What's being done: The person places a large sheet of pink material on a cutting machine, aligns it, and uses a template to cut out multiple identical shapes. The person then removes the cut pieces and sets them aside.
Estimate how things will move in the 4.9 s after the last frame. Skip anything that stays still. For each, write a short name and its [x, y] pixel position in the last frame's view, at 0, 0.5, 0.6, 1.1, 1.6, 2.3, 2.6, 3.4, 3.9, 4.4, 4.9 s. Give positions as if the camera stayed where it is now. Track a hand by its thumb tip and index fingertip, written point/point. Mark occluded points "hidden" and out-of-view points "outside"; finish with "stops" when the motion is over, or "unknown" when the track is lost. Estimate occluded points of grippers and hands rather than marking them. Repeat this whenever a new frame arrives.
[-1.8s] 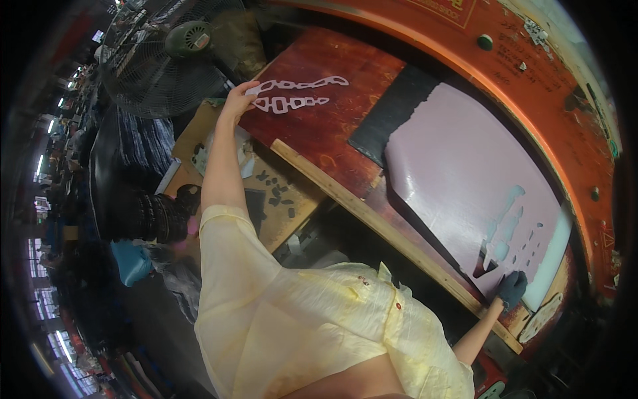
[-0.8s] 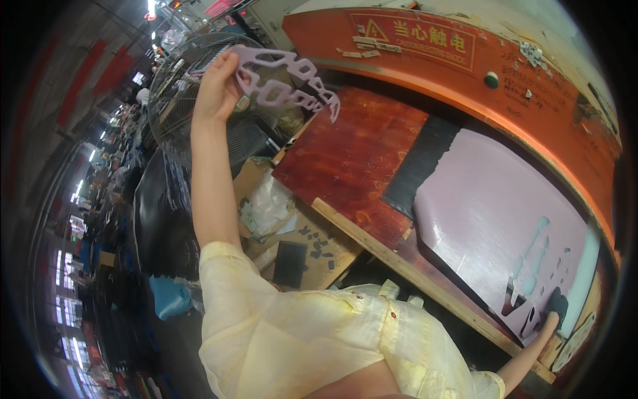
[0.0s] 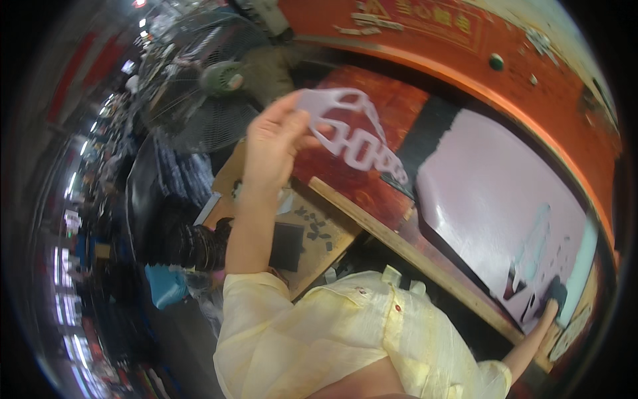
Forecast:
pink perforated cutout: [351, 130] [351, 150] [342, 148] stops
pink perforated cutout: [550, 271] [550, 271] [550, 271] [542, 265] [596, 246] [549, 271] [532, 270] [538, 270] [547, 280] [535, 281] [492, 228]
large pink sheet: [498, 209] [498, 209] [498, 209] [498, 209] [493, 221] [492, 213] stops
left hand: [300, 114]/[306, 94] [305, 161]/[295, 150] [300, 153]/[290, 142] [505, 278]/[514, 270] [510, 268]/[521, 253] [545, 250]/[544, 251] [542, 232]/[532, 238] [547, 238]/[532, 243] [550, 234]/[542, 245] [559, 243]/[550, 245] [498, 175]/[500, 186]
right hand: [558, 275]/[555, 288] [557, 276]/[559, 286] [552, 277]/[551, 284] [495, 312]/[523, 287] [608, 261]/[606, 254] [562, 262]/[548, 267] [545, 250]/[548, 248] [539, 267]/[539, 273] [546, 319]/[545, 309] [550, 232]/[542, 237] [551, 240]/[549, 247]

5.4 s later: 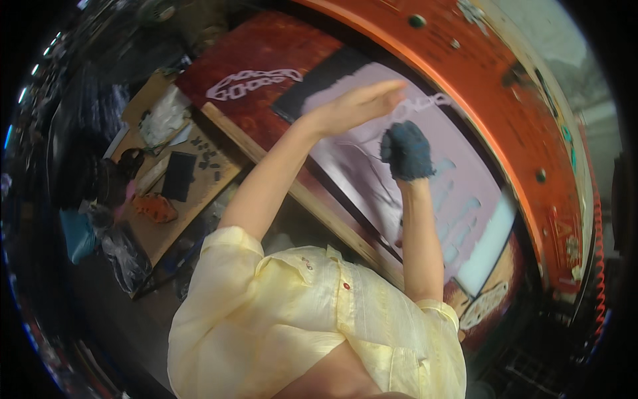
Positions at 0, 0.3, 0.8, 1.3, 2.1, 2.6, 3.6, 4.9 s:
pink perforated cutout: [404, 112] [314, 114] [252, 94] [258, 89] [259, 83] stops
large pink sheet: [404, 180] [404, 180] [404, 180] [404, 180] [401, 167] [402, 178] [423, 189] [431, 189]
left hand: [397, 103]/[405, 84] [289, 116]/[295, 107] [214, 94]/[218, 95] [218, 92]/[219, 92] [284, 122]/[287, 115] [323, 107]/[321, 110] [363, 132]/[354, 114] [353, 213]/[357, 208]
right hand: [393, 123]/[388, 138] [330, 87]/[328, 93] [286, 106]/[285, 106] [291, 91]/[298, 84] [402, 210]/[417, 207] [462, 272]/[460, 281] [484, 293]/[490, 304] [485, 289]/[488, 305]

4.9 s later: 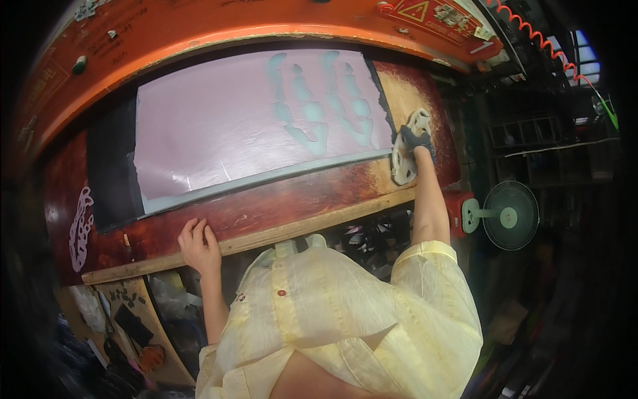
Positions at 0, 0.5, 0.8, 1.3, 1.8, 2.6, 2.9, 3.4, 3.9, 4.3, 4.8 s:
cream and metal cutting die template: [410, 147] [425, 153] [442, 163] [365, 184] [306, 140] [252, 109] [240, 108] [244, 111] [240, 113] [248, 110] [249, 109]
left hand: [206, 228]/[204, 222] [207, 228]/[205, 223] [205, 228]/[203, 223] [205, 227]/[204, 223] [214, 225]/[213, 222] [223, 227]/[221, 223] [217, 226]/[216, 221] [211, 110]/[202, 106] [215, 101]/[210, 95] [227, 92]/[224, 84] [229, 92]/[226, 85]
right hand: [403, 128]/[425, 134] [425, 136]/[434, 133] [427, 184]/[417, 168] [372, 187]/[360, 170] [303, 136]/[298, 108] [286, 132]/[302, 117] [253, 163]/[271, 119] [263, 176]/[284, 161] [256, 183]/[273, 166] [251, 178]/[272, 157] [254, 176]/[273, 156]

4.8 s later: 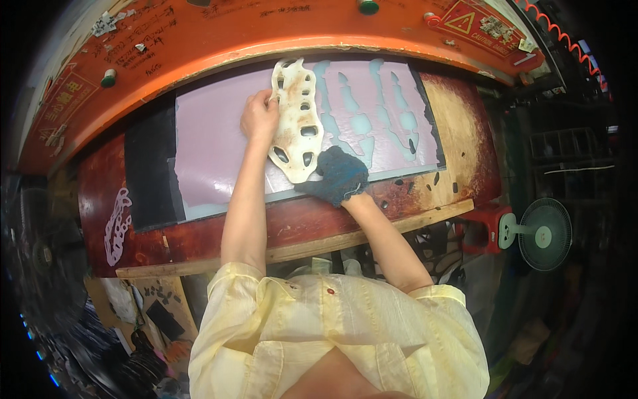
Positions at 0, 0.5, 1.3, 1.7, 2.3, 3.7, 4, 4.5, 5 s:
red wooden sliding press table: [294, 160] [294, 160] [294, 160] [294, 160] [271, 160] [297, 158] [284, 160] [256, 173] [237, 166]
left hand: [273, 100]/[269, 93] [276, 100]/[267, 92] [306, 93]/[286, 70] [225, 156]/[221, 144] [219, 247]/[220, 239] [222, 234]/[208, 222] [223, 231]/[211, 221] [224, 239]/[218, 237] [226, 240]/[222, 247]
right hand: [300, 188]/[319, 168] [299, 190]/[320, 170] [294, 187]/[313, 173] [316, 170]/[327, 172] [340, 144]/[346, 148] [342, 273]/[345, 268] [344, 269]/[343, 266] [328, 187]/[342, 173] [271, 133]/[306, 90]

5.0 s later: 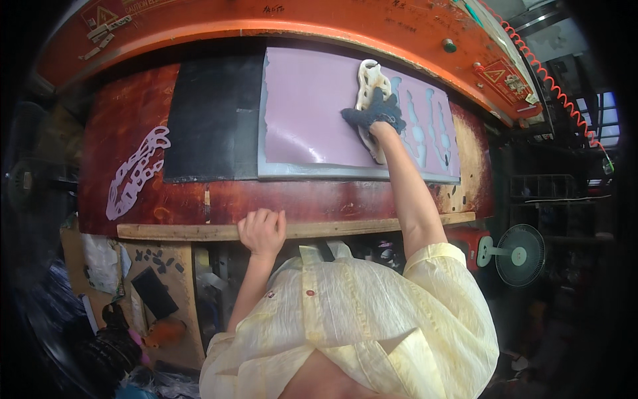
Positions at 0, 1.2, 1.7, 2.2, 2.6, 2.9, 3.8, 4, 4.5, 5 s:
pink perforated cutout: hidden [372, 116] [372, 116] [416, 82] [402, 111] [367, 122] [380, 147] [379, 159] [217, 234] [150, 186]
large pink sheet: [354, 112] [354, 112] [354, 118] [352, 120] [369, 118] [369, 118] [369, 118] [359, 120] [345, 116] [353, 110]
cream and metal cutting die template: [375, 110] [470, 184] stops
red wooden sliding press table: [294, 140] [339, 136] stops
left hand: [281, 213]/[276, 219] [349, 174]/[348, 173] [374, 151]/[375, 146] [366, 171]/[366, 169] [368, 146]/[371, 154] [364, 94]/[366, 95] [368, 88]/[365, 96] [378, 100]/[375, 104] [163, 189]/[174, 186] [119, 118]/[126, 122]
right hand: [346, 116]/[382, 89] [462, 175]/[472, 166] [438, 161]/[438, 144] [448, 92]/[442, 95] [420, 145]/[415, 133] [400, 117]/[392, 119] [369, 87]/[364, 97] [376, 80]/[366, 92] [371, 84]/[372, 86] [229, 189]/[228, 161]

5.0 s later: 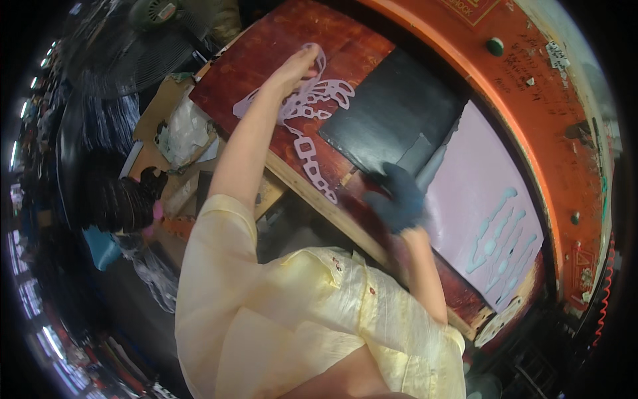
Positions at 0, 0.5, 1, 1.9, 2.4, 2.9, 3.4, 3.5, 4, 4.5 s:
pink perforated cutout: [295, 128] [299, 112] [284, 100] [289, 105] stops
left hand: [312, 48]/[310, 55] [291, 122]/[289, 113] [248, 102]/[243, 93] [263, 113]/[258, 105] [311, 304]/[315, 307] [315, 301]/[317, 303] [317, 303]/[319, 304] [318, 303]/[319, 304] stops
right hand: [375, 195]/[388, 172] [326, 147]/[326, 137] [373, 152]/[380, 142] [443, 198]/[449, 193] [428, 195]/[436, 184] [425, 192]/[432, 181] stops

